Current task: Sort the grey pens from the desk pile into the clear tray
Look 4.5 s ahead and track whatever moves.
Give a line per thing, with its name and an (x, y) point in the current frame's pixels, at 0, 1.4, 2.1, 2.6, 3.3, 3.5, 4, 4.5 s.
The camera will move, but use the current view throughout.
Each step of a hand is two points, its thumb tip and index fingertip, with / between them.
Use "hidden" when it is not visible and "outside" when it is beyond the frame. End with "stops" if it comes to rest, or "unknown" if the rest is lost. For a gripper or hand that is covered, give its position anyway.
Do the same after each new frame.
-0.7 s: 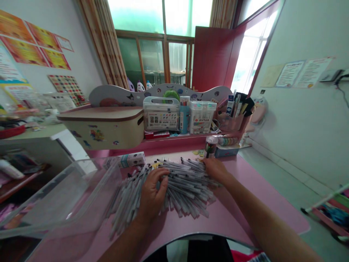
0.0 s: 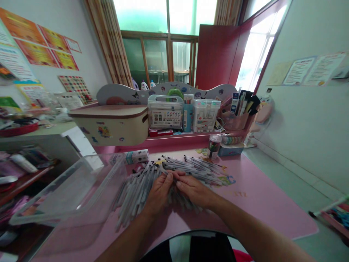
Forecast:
grey pen with black tip: (170, 172) (169, 186) (167, 172) (166, 172) (168, 171) (168, 171) (164, 172) (155, 168)
thin dark red pen refill: hidden hidden hidden hidden hidden hidden (179, 178) (181, 167)
left hand: (174, 173)/(178, 179) (174, 174)/(175, 169) (176, 180)/(178, 169) (172, 170)/(175, 169) (170, 169)/(173, 168) (168, 168)/(171, 167) (166, 167)/(170, 168) (162, 166)/(162, 163)
right hand: (175, 184)/(166, 184) (188, 173)/(187, 171) (189, 164)/(193, 176) (189, 164)/(189, 176) (188, 167)/(186, 173) (185, 169)/(188, 176) (186, 174)/(185, 177) (187, 169)/(189, 174)

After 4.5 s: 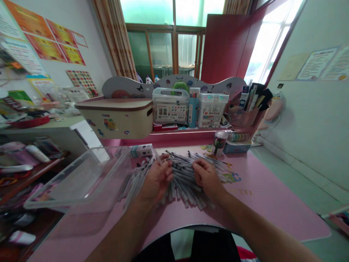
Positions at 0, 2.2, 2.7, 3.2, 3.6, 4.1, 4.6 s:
grey pen with black tip: (160, 162) hidden hidden (114, 190) stops
grey pen with black tip: hidden hidden hidden hidden (213, 159) (202, 145) (178, 165)
thin dark red pen refill: (185, 162) hidden (221, 148) hidden hidden hidden (219, 162)
right hand: (192, 165)/(194, 169) (224, 142)/(220, 140) (228, 141)/(224, 142) (217, 158)/(216, 160) (218, 161)/(215, 161) (209, 158)/(206, 158) (186, 174)/(177, 174)

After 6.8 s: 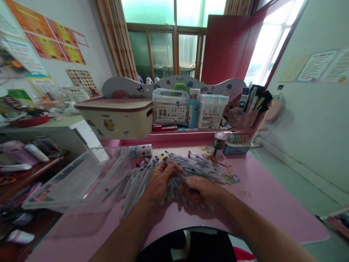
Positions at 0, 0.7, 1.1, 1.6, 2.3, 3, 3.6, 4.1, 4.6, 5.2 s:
grey pen with black tip: (179, 174) (168, 187) (171, 167) (173, 165) (172, 161) (165, 161) (161, 158) (171, 168) (178, 180) (158, 165)
left hand: (173, 163)/(175, 166) (183, 174)/(184, 175) (177, 164)/(180, 164) (175, 162)/(177, 162) (173, 158)/(176, 159) (169, 158)/(172, 160) (156, 154)/(161, 156) (173, 160)/(175, 161) (177, 168)/(183, 167) (161, 154)/(163, 157)
right hand: (185, 179)/(184, 192) (188, 169)/(193, 180) (191, 163)/(195, 170) (190, 164)/(192, 170) (190, 157)/(192, 168) (190, 167)/(192, 166) (190, 160)/(194, 167) (191, 163)/(191, 169) (187, 171)/(182, 168) (202, 154)/(199, 150)

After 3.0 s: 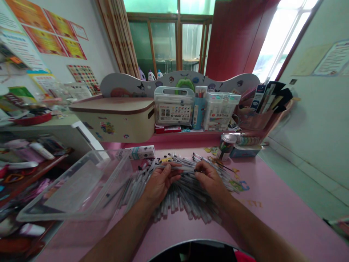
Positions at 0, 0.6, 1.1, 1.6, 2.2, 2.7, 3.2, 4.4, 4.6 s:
grey pen with black tip: (168, 167) (163, 163) (174, 176) (183, 188) (161, 174) hidden hidden (114, 187) (114, 187)
grey pen with black tip: hidden hidden hidden hidden hidden hidden (200, 171) (185, 165) (186, 168)
left hand: (172, 164)/(175, 165) (158, 159)/(163, 162) (177, 167)/(178, 168) (181, 175)/(188, 174) (164, 161)/(166, 165) unknown
right hand: (195, 174)/(197, 173) (196, 166)/(200, 174) (196, 170)/(196, 175) (192, 179)/(187, 176) (208, 160)/(205, 154) (202, 176)/(200, 175) (204, 174)/(203, 173) (193, 176)/(189, 177) (192, 179)/(191, 184)

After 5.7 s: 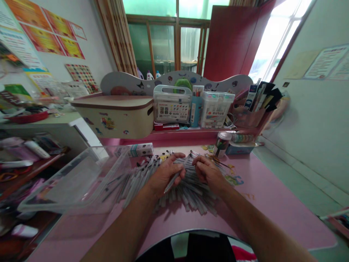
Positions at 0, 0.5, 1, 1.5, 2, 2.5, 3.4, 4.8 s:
grey pen with black tip: (173, 180) (177, 160) (175, 160) (178, 160) (174, 159) (170, 157) (175, 158) (156, 152)
left hand: (183, 163)/(184, 157) (185, 168)/(188, 160) (182, 158)/(184, 158) (181, 159)/(184, 159) (180, 158)/(183, 159) (175, 154)/(177, 155) (181, 157)/(180, 157) (161, 150)/(164, 149)
right hand: (195, 161)/(194, 166) (197, 158)/(200, 169) (197, 159)/(196, 167) (194, 162)/(195, 169) (194, 165)/(193, 164) (194, 167)/(197, 165) (194, 165)/(193, 169) (215, 148)/(213, 147)

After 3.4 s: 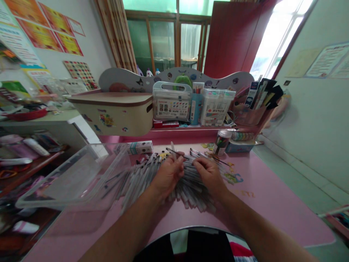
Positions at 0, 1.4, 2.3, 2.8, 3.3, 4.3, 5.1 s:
grey pen with black tip: (174, 155) (156, 149) (122, 168) (105, 179) stops
grey pen with black tip: hidden hidden (210, 156) (198, 145) (180, 157) (180, 160) (179, 161)
left hand: (181, 155)/(180, 155) (160, 147)/(163, 146) unknown
right hand: (194, 163)/(193, 167) (215, 146)/(213, 145) (212, 160)/(210, 162) (207, 156)/(207, 157) (187, 175)/(180, 170) (186, 170)/(176, 165) (187, 171)/(176, 161)

